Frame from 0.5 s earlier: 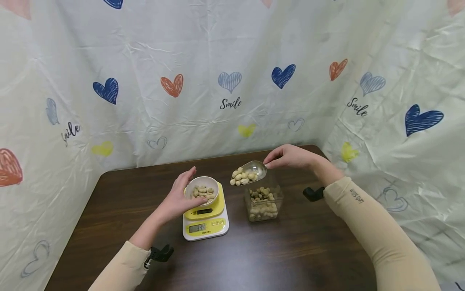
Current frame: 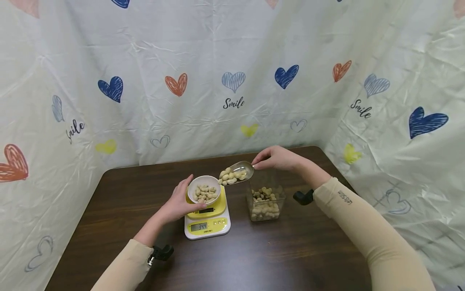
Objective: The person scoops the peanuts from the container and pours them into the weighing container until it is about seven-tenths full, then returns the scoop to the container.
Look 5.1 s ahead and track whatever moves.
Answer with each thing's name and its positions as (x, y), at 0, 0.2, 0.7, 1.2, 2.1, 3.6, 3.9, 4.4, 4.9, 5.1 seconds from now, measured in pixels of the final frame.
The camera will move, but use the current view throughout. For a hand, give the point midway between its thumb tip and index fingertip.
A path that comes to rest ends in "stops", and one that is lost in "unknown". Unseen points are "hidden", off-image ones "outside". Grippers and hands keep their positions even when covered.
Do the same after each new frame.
metal scoop: (239, 172) (233, 173) (224, 175) (223, 171) (237, 166) (269, 179) (267, 183) (265, 191) (268, 188) (268, 186)
left hand: (205, 190) (205, 191) (205, 192) (205, 192) (205, 191) (251, 189) (260, 188) (262, 187) unknown
right hand: (260, 167) (253, 167) (242, 167) (243, 162) (258, 158) (288, 169) (283, 173) (277, 181) (282, 177) (284, 174)

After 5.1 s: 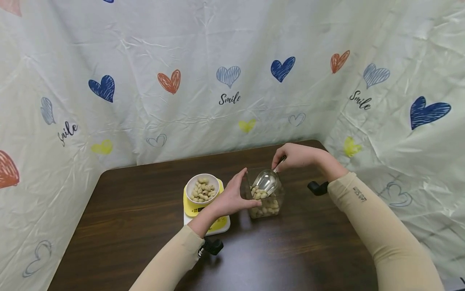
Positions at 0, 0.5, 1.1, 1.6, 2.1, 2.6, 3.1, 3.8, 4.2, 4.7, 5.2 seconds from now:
metal scoop: (266, 183) (267, 181) (267, 177) (270, 175) (269, 173) (261, 171) (243, 172) (224, 171) (223, 170) (225, 168) (246, 164)
left hand: (260, 184) (260, 184) (260, 185) (260, 185) (256, 184) (229, 179) (204, 187) (202, 190) stops
right hand: (282, 170) (283, 169) (284, 165) (287, 164) (288, 163) (281, 162) (264, 164) (244, 163) (244, 160) (247, 158) (269, 154)

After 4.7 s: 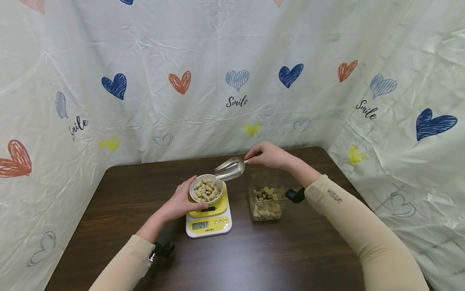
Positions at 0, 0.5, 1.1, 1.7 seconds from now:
metal scoop: (231, 169) (252, 166) (278, 175) (268, 192)
right hand: (252, 161) (275, 158) (299, 167) (282, 179)

